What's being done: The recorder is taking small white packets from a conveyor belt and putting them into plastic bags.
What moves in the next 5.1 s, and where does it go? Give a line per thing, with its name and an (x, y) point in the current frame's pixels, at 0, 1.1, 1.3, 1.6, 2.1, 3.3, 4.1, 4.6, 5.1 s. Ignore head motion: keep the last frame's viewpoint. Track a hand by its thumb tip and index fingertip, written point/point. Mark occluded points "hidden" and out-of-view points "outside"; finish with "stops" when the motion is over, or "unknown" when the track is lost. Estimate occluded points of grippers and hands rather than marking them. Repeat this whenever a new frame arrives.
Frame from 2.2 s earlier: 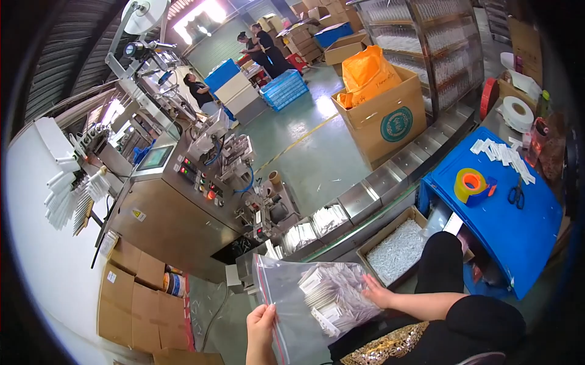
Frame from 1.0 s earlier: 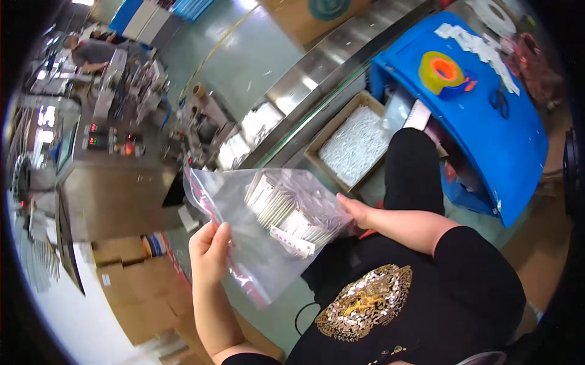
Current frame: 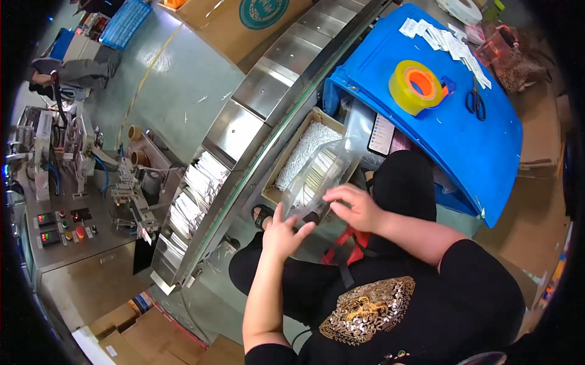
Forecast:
clear zip bag of white packets: (315, 181) (331, 175) (323, 173) (325, 170) (325, 170) (315, 159) stops
small bunch of white packets: (174, 246) (174, 246) (174, 246) (174, 246) (180, 227) (175, 259) stops
left hand: (305, 219)/(296, 215) (305, 218)/(291, 194) (305, 220)/(293, 195) (179, 260)/(172, 256) (190, 229)/(175, 231) unknown
right hand: (334, 205)/(329, 199) (332, 168)/(335, 157) (337, 181)/(332, 156) (384, 177)/(372, 154) (396, 188)/(393, 167) (364, 194)/(363, 180) (346, 163)/(349, 153) (341, 166)/(347, 157) (339, 168)/(349, 156)

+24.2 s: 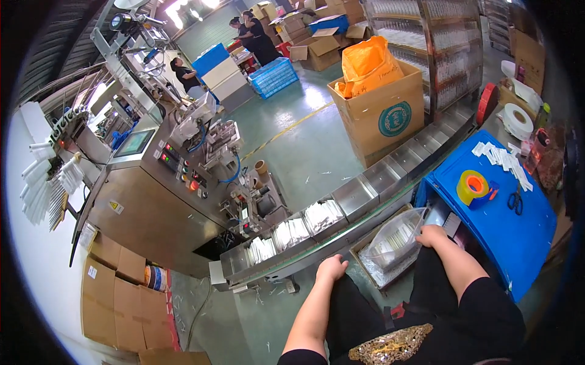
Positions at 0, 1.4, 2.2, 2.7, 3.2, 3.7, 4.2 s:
left hand: (348, 262)/(342, 256) (351, 309)/(345, 296) stops
right hand: (419, 238)/(425, 234) (410, 240)/(414, 239) (403, 246)/(403, 243) (436, 241)/(442, 233) (441, 258)/(443, 245) (443, 259)/(449, 244) (442, 259)/(449, 245)

